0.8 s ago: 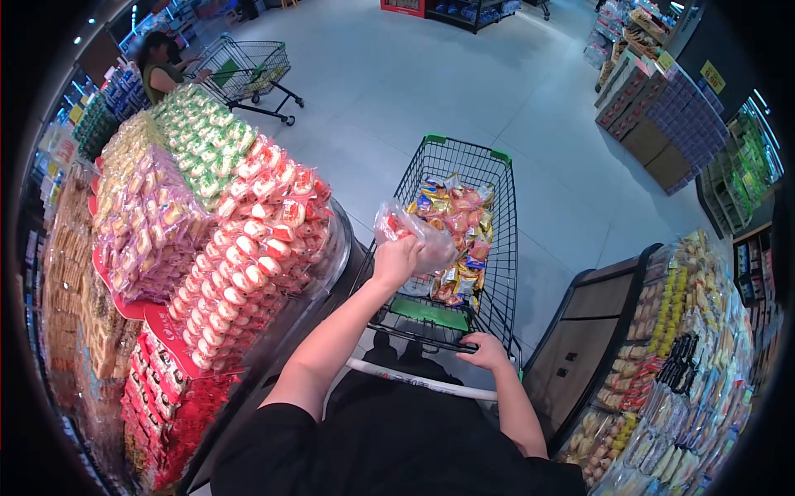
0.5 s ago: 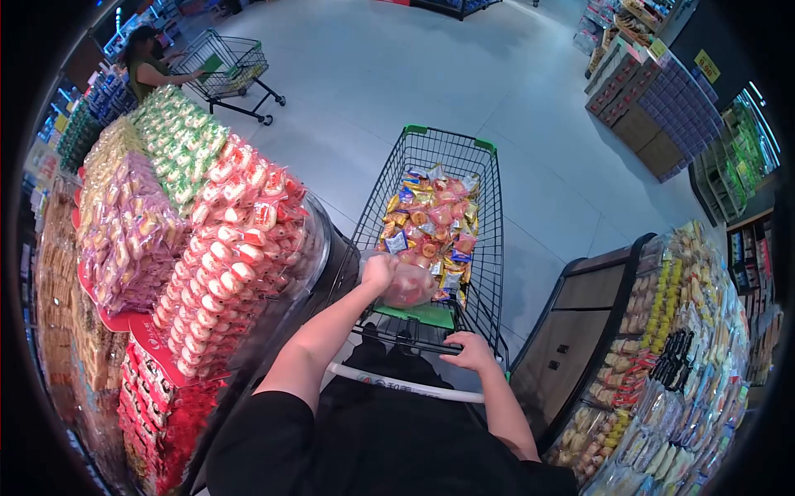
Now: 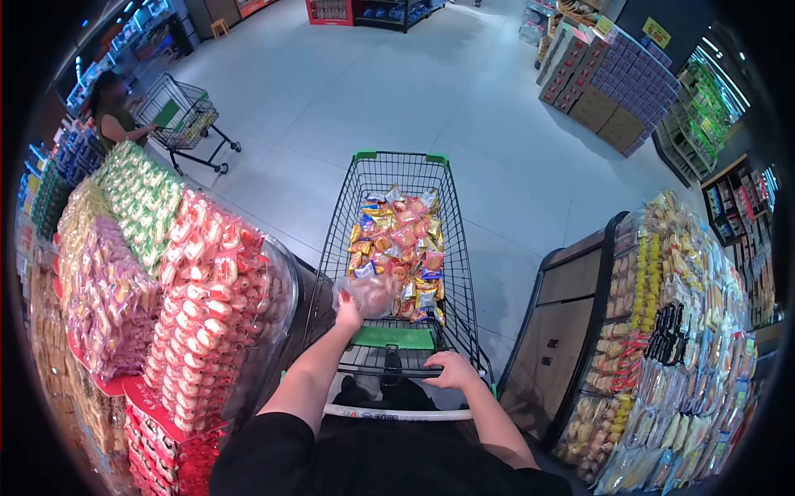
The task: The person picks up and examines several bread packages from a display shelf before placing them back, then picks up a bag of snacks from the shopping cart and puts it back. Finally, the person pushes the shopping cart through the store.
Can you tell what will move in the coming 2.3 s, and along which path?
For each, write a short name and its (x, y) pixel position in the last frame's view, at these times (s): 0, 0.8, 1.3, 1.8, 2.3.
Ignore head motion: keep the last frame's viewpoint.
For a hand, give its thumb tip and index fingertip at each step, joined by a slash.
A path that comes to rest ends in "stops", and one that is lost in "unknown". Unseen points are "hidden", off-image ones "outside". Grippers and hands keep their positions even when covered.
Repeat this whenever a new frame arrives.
clear plastic bag of snacks: (368, 294) (367, 319) stops
shopping cart with green trim and snacks: (395, 264) (362, 319) (354, 376) (353, 433) (325, 470)
left hand: (360, 309)/(356, 306) (317, 405)/(313, 385) (299, 431)/(297, 414) (300, 479)/(297, 464) outside/(282, 494)
right hand: (426, 381)/(428, 366) (400, 408)/(410, 396) (378, 443)/(391, 433) (369, 490)/(381, 482) outside

